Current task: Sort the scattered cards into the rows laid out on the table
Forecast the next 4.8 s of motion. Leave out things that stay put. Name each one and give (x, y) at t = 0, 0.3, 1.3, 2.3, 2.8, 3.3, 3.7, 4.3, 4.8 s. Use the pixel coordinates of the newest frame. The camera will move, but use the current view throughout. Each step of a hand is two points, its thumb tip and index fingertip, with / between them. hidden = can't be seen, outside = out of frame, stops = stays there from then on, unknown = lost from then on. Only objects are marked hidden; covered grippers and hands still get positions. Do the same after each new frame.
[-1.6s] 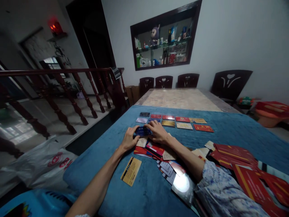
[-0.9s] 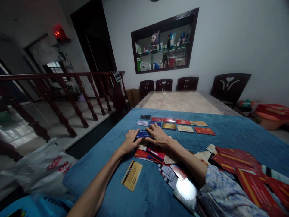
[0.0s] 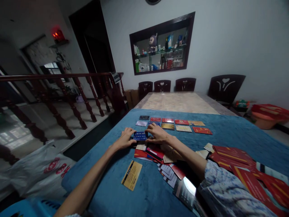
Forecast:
blue card with white text: (140, 136) (143, 132) (154, 123) stops
cream card with dark text: (141, 147) (141, 147) (141, 147) (141, 147) (141, 147) (144, 144) (142, 145) (142, 142) (142, 138)
left hand: (135, 141)/(138, 133) (138, 137)/(142, 130) (149, 127)/(152, 122) (148, 127)/(151, 121) (142, 132)/(145, 128) (143, 145)/(142, 144) (144, 150)/(142, 145) (138, 147)/(141, 146) (136, 138)/(140, 139)
right hand: (146, 142)/(145, 133) (150, 138)/(149, 130) (159, 127)/(159, 124) (159, 129)/(159, 125) (155, 130)/(151, 127) (148, 140)/(143, 140) (149, 142)/(145, 143) (147, 140)/(145, 140) (147, 137)/(145, 137)

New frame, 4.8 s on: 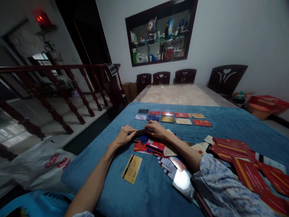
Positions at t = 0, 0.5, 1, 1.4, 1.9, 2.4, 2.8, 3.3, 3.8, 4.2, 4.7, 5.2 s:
cream card with dark text: (141, 131) (139, 130) (139, 130) (139, 128) (140, 128) (143, 126) (152, 125) (164, 124) (177, 121) (182, 120) stops
left hand: (135, 132)/(139, 133) (133, 132)/(136, 128) (134, 134)/(136, 129) (134, 134)/(137, 126) (134, 133)/(137, 125) (138, 132)/(140, 124) (146, 130)/(148, 123) (158, 129)/(160, 123) (170, 126)/(171, 121) (176, 124)/(177, 119) (177, 123)/(177, 121) (176, 123)/(176, 122)
right hand: (146, 131)/(144, 131) (148, 130)/(144, 128) (148, 130)/(143, 126) (147, 131)/(143, 123) (146, 128)/(144, 122) (151, 130)/(146, 121) (158, 130)/(155, 121) (171, 128)/(168, 121) (184, 126)/(182, 122) (190, 123)/(188, 121) (189, 121)/(188, 121) (189, 121)/(188, 122)

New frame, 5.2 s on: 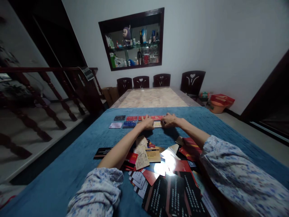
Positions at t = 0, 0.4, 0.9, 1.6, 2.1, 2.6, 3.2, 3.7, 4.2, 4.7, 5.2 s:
gold card with black stripe: (99, 195) (99, 195) (99, 195) (99, 195) (99, 198) (98, 192) (109, 151) (117, 145) (116, 141) (118, 137) (115, 136)
left hand: (152, 129)/(153, 127) (152, 128)/(153, 126) (142, 128)/(145, 125) (112, 141)/(114, 142) (105, 140)/(107, 141) (105, 142)/(107, 142) (105, 141)/(108, 141) (113, 149)/(115, 146) (109, 143)/(112, 143) (111, 141)/(113, 140) (111, 140)/(112, 137)
right hand: (164, 125)/(164, 125) (165, 127)/(163, 126) (161, 124)/(159, 121) (128, 143)/(127, 143) (109, 184)/(100, 182) (108, 187)/(101, 180) (116, 154)/(113, 146) (119, 149)/(121, 144) (120, 146)/(118, 142) (122, 140)/(120, 140) (122, 136)/(118, 135)

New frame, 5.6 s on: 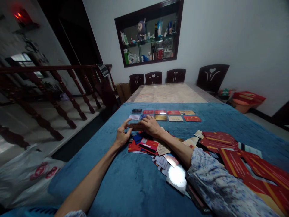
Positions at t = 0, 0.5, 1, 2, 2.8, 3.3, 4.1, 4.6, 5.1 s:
gold card with black stripe: (137, 127) (137, 129) (136, 127) (137, 124) (153, 123) (165, 119) (185, 114) (191, 110) (190, 108)
left hand: (131, 128)/(132, 121) (132, 131)/(134, 125) (130, 129)/(132, 125) (133, 130)/(134, 121) (147, 129)/(149, 121) (158, 127)/(160, 120) (177, 120)/(177, 116) (182, 115)/(181, 112) (183, 113)/(182, 111)
right hand: (142, 127)/(139, 124) (141, 126)/(138, 124) (143, 131)/(137, 122) (143, 127)/(140, 119) (160, 127)/(156, 121) (171, 125)/(169, 120) (189, 120)/(186, 115) (194, 115)/(194, 113) (194, 113)/(192, 110)

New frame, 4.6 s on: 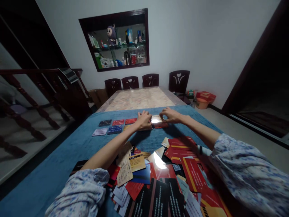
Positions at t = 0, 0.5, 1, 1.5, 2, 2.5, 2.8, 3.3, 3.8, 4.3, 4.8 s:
left hand: (151, 124)/(151, 121) (154, 121)/(153, 119) (152, 121)/(152, 121) (152, 122)/(152, 120) (152, 121)/(153, 120) (153, 122)/(153, 119) (150, 119)/(151, 115) (133, 127)/(137, 125) (110, 144)/(114, 141) (95, 162)/(100, 158) (95, 175)/(105, 159)
right hand: (163, 123)/(162, 120) (163, 120)/(162, 117) (163, 120)/(161, 118) (163, 120)/(161, 120) (164, 120)/(161, 119) (164, 120)/(160, 119) (162, 119)/(159, 115) (152, 119)/(151, 120) (129, 132)/(128, 134) (114, 154)/(110, 153) (115, 158)/(110, 155)

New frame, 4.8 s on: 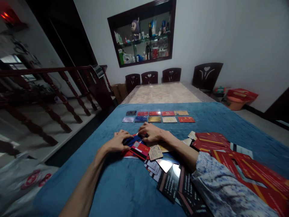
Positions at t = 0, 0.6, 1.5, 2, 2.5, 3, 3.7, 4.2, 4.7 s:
blue card with white text: (133, 140) (132, 139) (134, 132) (134, 133) (134, 132) (135, 131) (135, 129) (135, 129) (138, 124)
left hand: (129, 149)/(135, 139) (128, 144)/(133, 136) (129, 135)/(131, 137) (127, 135)/(132, 132) (127, 136)/(130, 130) (127, 135)/(131, 130) (129, 135)/(132, 127) (130, 134)/(133, 124) (132, 129)/(136, 121)
right hand: (143, 140)/(138, 137) (141, 140)/(138, 137) (140, 132)/(139, 133) (142, 131)/(135, 128) (143, 132)/(136, 127) (144, 133)/(137, 127) (143, 133)/(137, 124) (141, 133)/(137, 124) (143, 129)/(143, 122)

